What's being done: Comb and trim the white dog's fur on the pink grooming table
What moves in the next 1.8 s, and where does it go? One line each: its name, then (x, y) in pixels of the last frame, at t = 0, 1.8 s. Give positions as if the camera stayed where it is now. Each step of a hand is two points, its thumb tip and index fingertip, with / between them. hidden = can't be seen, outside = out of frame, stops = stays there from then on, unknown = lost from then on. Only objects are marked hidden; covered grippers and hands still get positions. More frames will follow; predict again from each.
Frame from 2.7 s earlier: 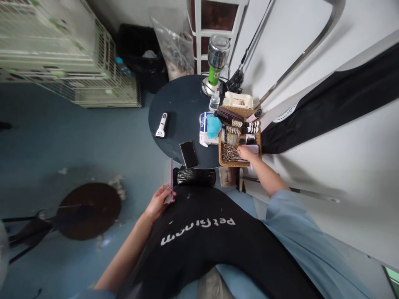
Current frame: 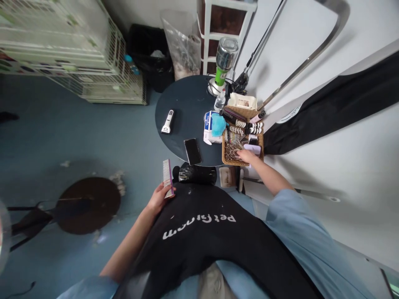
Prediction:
metal comb with pink spine: (168, 178) outside
left hand: (174, 184)/(170, 183) outside/(13, 257)
right hand: (239, 157)/(238, 157) (19, 268)/(47, 251)

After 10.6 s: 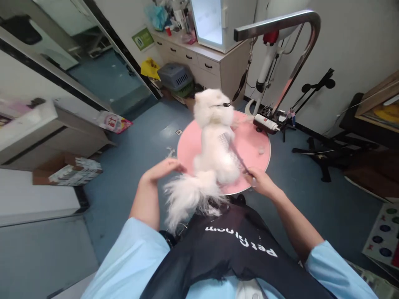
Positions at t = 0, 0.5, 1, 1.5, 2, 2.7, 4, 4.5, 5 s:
metal comb with pink spine: (240, 160) (218, 233) (213, 218) (243, 204) (251, 228) (270, 217) outside (246, 218) (207, 191)
long silver grooming scissors: (253, 223) (223, 265) (214, 260) (232, 260) (247, 259) hidden outside (243, 230) (197, 205)
fluffy white dog: (216, 145) (214, 142) (215, 144) (217, 147) (213, 151) (216, 152) hidden (213, 148) (207, 146)
left hand: (187, 165)/(188, 172) (215, 159)/(219, 151) (213, 180)/(216, 185) (225, 179)/(225, 179) (219, 180)/(220, 183) (223, 175)/(222, 176) unknown
right hand: (247, 178)/(244, 179) (217, 244)/(216, 249) (203, 255)/(202, 257) (231, 227)/(227, 226) (247, 249)/(244, 249) (251, 225)/(247, 221) outside (239, 220)/(235, 224) (191, 190)/(194, 189)

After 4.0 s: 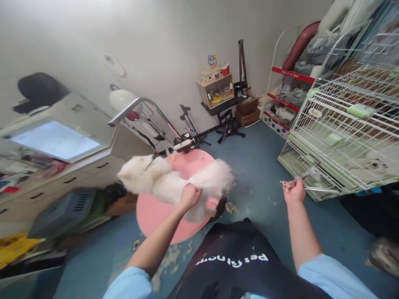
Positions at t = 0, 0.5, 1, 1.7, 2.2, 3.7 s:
metal comb with pink spine: (310, 174) (240, 188) (203, 211) (208, 210) hidden (203, 204)
long silver grooming scissors: (305, 188) (247, 194) (211, 228) (210, 222) hidden (207, 228)
right hand: (290, 176)/(288, 186) (239, 195)/(242, 200) (194, 228)/(197, 227) (206, 214)/(202, 223) unknown

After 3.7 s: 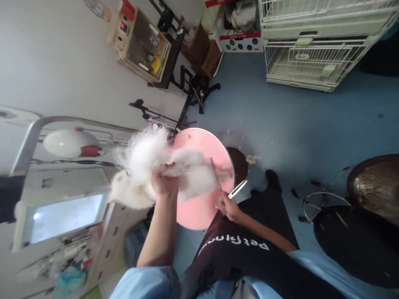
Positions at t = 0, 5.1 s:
metal comb with pink spine: (216, 175) (214, 240)
long silver grooming scissors: (234, 192) (234, 249)
fluffy white dog: (161, 179) (162, 191)
left hand: (158, 163)/(159, 171) (191, 156)/(186, 158)
right hand: (225, 188)/(227, 199) (222, 249)/(229, 251)

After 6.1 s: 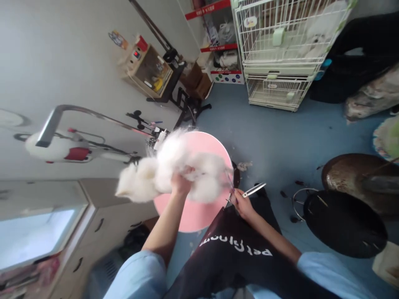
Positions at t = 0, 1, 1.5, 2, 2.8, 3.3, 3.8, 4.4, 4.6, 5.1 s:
metal comb with pink spine: (230, 180) (242, 148) (219, 173) (206, 171) (221, 176) (233, 163) (221, 178) (236, 180) (218, 189) (229, 187)
long silver grooming scissors: (249, 193) (252, 155) (230, 164) (229, 167) (224, 166) (245, 165) (235, 182) (245, 199) (227, 196) (241, 200)
fluffy white dog: (171, 174) (170, 172) (172, 178) (168, 179) (170, 182) (169, 179) (171, 178) stops
left hand: (185, 164)/(182, 171) (168, 178)/(172, 194) (163, 189)/(170, 205) (167, 192)/(175, 200) (158, 199)/(172, 212) (161, 189)/(173, 193) unknown
right hand: (233, 187)/(230, 192) (234, 156)/(238, 165) (221, 167)/(228, 173) (224, 170)/(227, 175) (219, 167)/(228, 170) (232, 169)/(240, 177) (219, 187)/(224, 189) (234, 188)/(230, 194) (224, 188)/(223, 196) (227, 193)/(225, 198)

